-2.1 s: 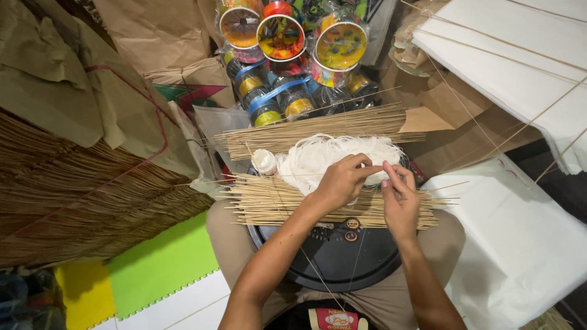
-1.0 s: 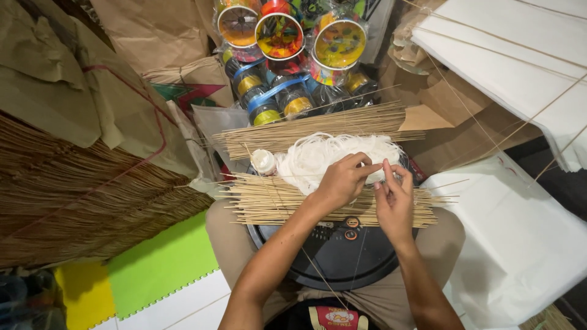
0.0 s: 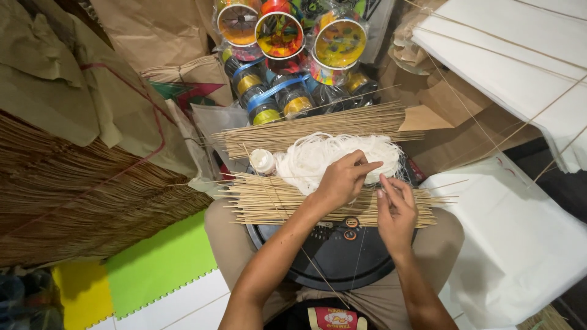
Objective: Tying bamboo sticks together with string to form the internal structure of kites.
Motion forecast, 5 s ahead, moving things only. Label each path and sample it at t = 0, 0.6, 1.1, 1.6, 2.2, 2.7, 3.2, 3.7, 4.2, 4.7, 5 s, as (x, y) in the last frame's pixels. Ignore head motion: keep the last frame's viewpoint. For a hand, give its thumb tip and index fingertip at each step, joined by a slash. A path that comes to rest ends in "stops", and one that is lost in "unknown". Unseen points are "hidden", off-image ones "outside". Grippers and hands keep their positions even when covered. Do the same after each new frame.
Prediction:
crossed bamboo kite frame: (269, 177) (268, 177) (268, 177) (269, 177) (277, 174) (286, 149) (286, 129) (275, 131) (270, 129) (268, 125) (267, 123)
thin white tying string: (361, 246) (361, 246) (361, 247) (363, 246) (363, 245) (366, 242) (357, 230) (348, 236) (350, 233) (364, 228) (359, 237)
left hand: (363, 171)/(379, 168) (362, 167)/(377, 164) (364, 170)/(376, 168) (367, 172)/(375, 171) (374, 174)/(378, 155) (280, 158)/(252, 151) (279, 132)/(283, 126) (275, 128)/(285, 129) (266, 126)/(278, 126) (263, 122)/(273, 119) (264, 120)/(275, 118)
right hand: (379, 192)/(382, 173) (380, 197)/(378, 192) (381, 194)/(376, 189) (382, 174)/(381, 169) (389, 174)/(388, 172) (419, 168)/(417, 166) (417, 168)/(416, 168) (406, 173)/(402, 171) (406, 182)/(399, 171) (374, 189)/(362, 185) (358, 195)/(345, 193)

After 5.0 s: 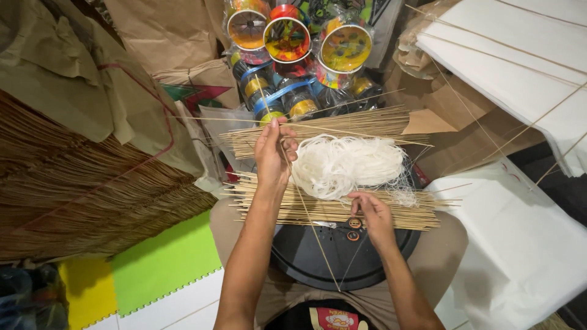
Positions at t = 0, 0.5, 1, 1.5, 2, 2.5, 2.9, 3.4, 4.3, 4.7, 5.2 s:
crossed bamboo kite frame: (274, 124) (273, 123) (275, 125) (280, 121) (283, 124) (307, 149) (319, 166) (318, 171) (274, 135) stops
thin white tying string: (362, 238) (367, 234) (363, 237) (343, 247) (333, 249) (393, 238) (388, 240) (374, 239) (332, 250) (328, 246) (333, 245)
left hand: (271, 120)/(282, 119) (267, 119)/(279, 119) (270, 120)/(282, 121) (280, 118)/(292, 121) (286, 124)/(296, 131) (311, 152)/(316, 162) (320, 169)/(325, 179) (322, 171)/(325, 181) (275, 133)/(285, 136) stops
right hand: (363, 197)/(349, 194) (409, 193)/(432, 152) (424, 183)/(421, 164) (426, 196)/(418, 190) (420, 213)/(409, 213) (402, 211)/(399, 213) (390, 194)/(385, 194) (382, 180)/(379, 181) (376, 220)/(363, 220) (379, 210)/(370, 216) (386, 215)/(378, 212)

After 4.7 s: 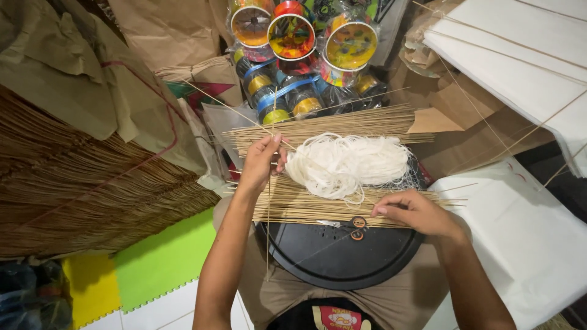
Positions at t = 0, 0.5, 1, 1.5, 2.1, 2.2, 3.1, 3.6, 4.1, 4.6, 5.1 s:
crossed bamboo kite frame: (274, 136) (272, 137) (273, 145) (275, 154) (276, 158) (278, 158) (281, 160) (282, 160) (284, 159) (283, 161) (280, 161)
thin white tying string: (330, 246) (335, 245) (339, 245) (339, 246) (341, 252) (341, 252) (359, 254) (359, 254) (357, 253) stops
left hand: (276, 135)/(287, 138) (275, 135)/(285, 139) (278, 140)/(281, 157) (359, 200)/(370, 191) (359, 204)/(369, 205) (356, 204)/(368, 203) (363, 212)/(365, 212) (365, 211)/(366, 207) (364, 207)/(360, 206) (358, 205)/(361, 205) (358, 204)/(357, 203)
right hand: (381, 210)/(372, 216) (389, 215)/(380, 212) (390, 211)/(384, 211) (387, 209)/(383, 210) (390, 219)/(385, 220) (391, 220)/(384, 220) (372, 203)/(371, 203) (373, 193)/(370, 191) (364, 209)/(366, 201) (365, 201)/(361, 188) (412, 187)/(406, 181)

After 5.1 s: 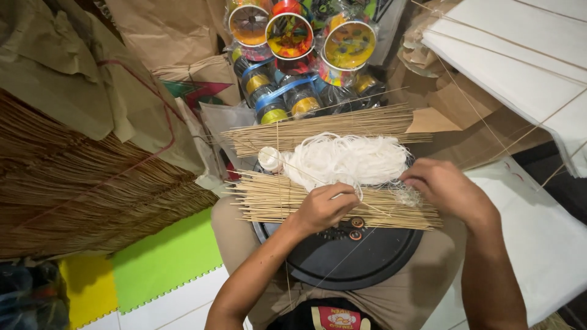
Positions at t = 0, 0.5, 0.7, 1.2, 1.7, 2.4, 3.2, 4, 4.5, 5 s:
left hand: (357, 202)/(357, 201) (357, 201)/(357, 200) (359, 201)/(356, 200) (361, 194)/(359, 166) (357, 199)/(359, 202) (351, 199)/(359, 199) (353, 196)/(354, 198) (355, 199)/(360, 195) (355, 200)/(360, 198) (355, 204)/(360, 201)
right hand: (411, 184)/(405, 178) (433, 144)/(427, 137) (432, 137)/(425, 138) (389, 172)/(373, 180) (385, 175)/(372, 185) (448, 155)/(436, 138) (365, 199)/(366, 195) (426, 134)/(428, 133) (516, 16)/outside (393, 131)/(409, 139)

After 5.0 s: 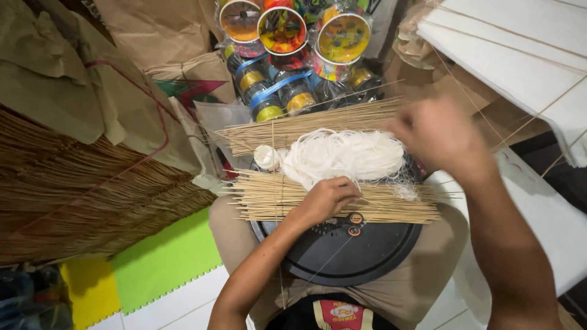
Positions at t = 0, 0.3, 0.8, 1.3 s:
right hand: (391, 126)/(408, 134) (378, 199)/(372, 203) (367, 179)/(361, 176) (366, 202)/(368, 204)

